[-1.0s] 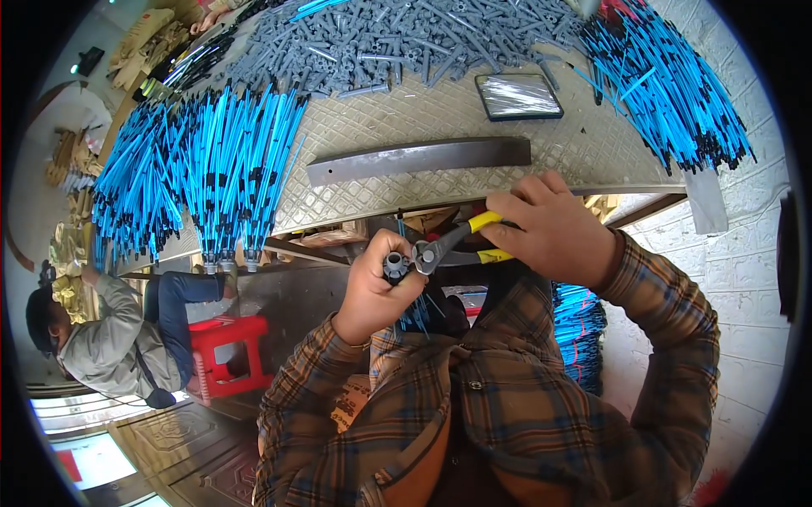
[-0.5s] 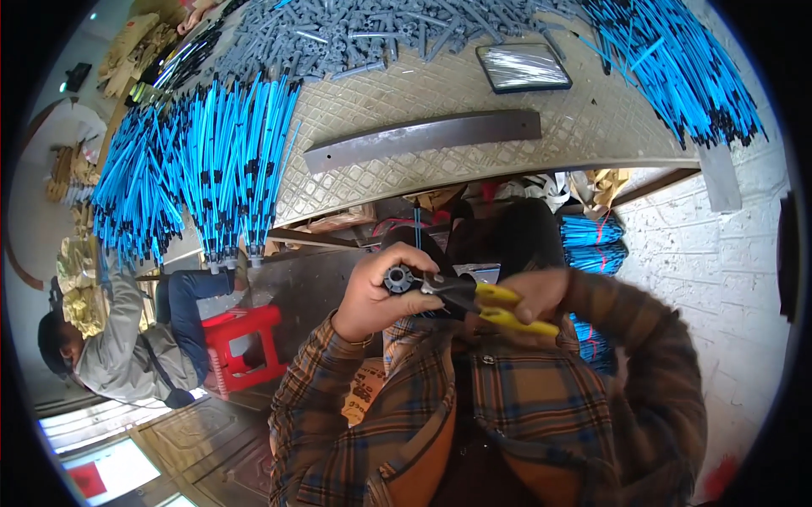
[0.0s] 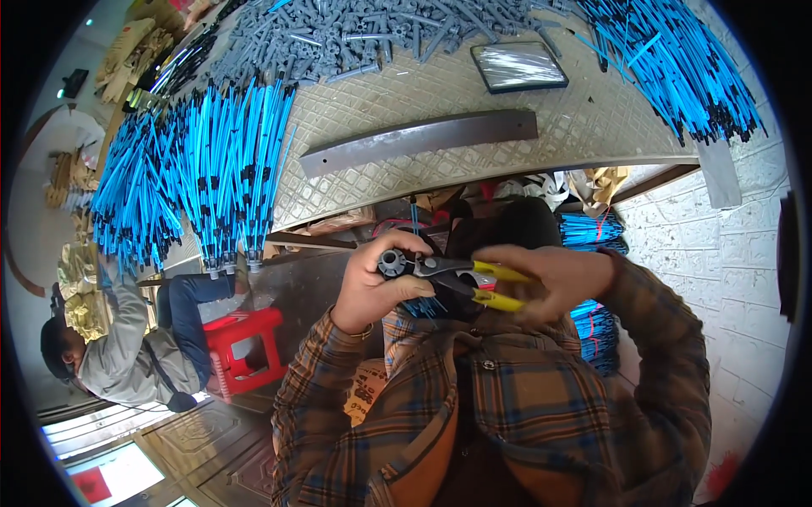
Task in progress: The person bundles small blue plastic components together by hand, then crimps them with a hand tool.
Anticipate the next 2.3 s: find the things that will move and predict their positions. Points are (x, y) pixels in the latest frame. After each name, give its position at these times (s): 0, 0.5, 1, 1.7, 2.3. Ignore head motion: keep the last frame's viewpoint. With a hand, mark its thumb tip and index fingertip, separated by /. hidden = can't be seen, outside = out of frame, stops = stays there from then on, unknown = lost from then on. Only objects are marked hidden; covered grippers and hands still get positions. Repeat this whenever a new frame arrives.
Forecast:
yellow-handled pliers: (464, 278) (455, 288) (459, 274) (461, 255) (477, 297)
bundle of blue ribs with gray hub: (397, 269) (384, 259) (390, 265) (395, 267) (404, 288)
left hand: (434, 292)/(428, 249) (414, 270)/(405, 248) (425, 278)/(409, 253) (427, 282)/(419, 243) (433, 319)/(432, 263)
right hand: (523, 312)/(488, 289) (518, 323)/(493, 306) (482, 302)/(470, 279) (506, 278)/(480, 247) (517, 317)/(518, 328)

